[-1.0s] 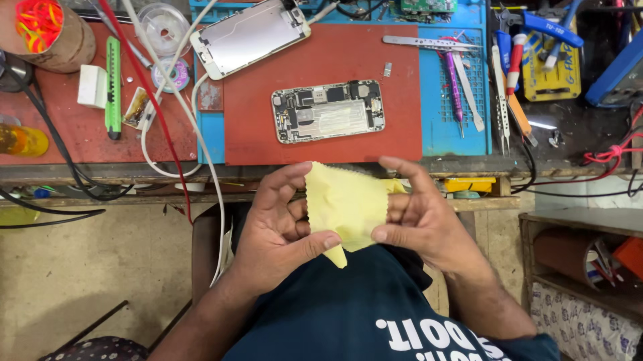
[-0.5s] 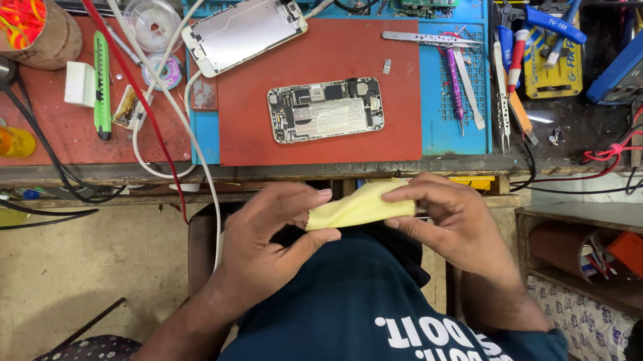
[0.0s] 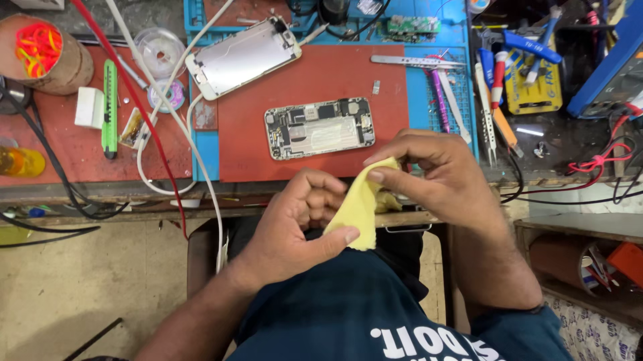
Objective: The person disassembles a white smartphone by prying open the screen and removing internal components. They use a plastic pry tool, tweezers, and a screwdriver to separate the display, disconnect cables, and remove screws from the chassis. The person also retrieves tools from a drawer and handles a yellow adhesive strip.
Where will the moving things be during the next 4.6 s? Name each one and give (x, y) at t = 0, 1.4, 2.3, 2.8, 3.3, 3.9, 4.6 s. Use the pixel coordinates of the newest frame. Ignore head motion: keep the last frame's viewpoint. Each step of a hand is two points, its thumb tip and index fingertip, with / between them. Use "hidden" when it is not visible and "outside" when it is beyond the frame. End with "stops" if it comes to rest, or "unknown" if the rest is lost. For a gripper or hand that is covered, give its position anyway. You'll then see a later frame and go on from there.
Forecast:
yellow cleaning cloth: (360, 206) (350, 206) (362, 204) (365, 230) (370, 210) (362, 220) (360, 215)
left hand: (349, 225)/(344, 193) (336, 210)/(330, 176) (341, 208)/(334, 188) (355, 230)/(340, 175) (360, 232)/(366, 197) (338, 223)/(355, 214) (342, 217)/(349, 203)
right hand: (375, 175)/(369, 162) (365, 218)/(358, 183) (380, 207)/(380, 192) (367, 243)/(354, 183) (367, 220)/(371, 190) (375, 213)/(372, 181) (370, 220)/(364, 226)

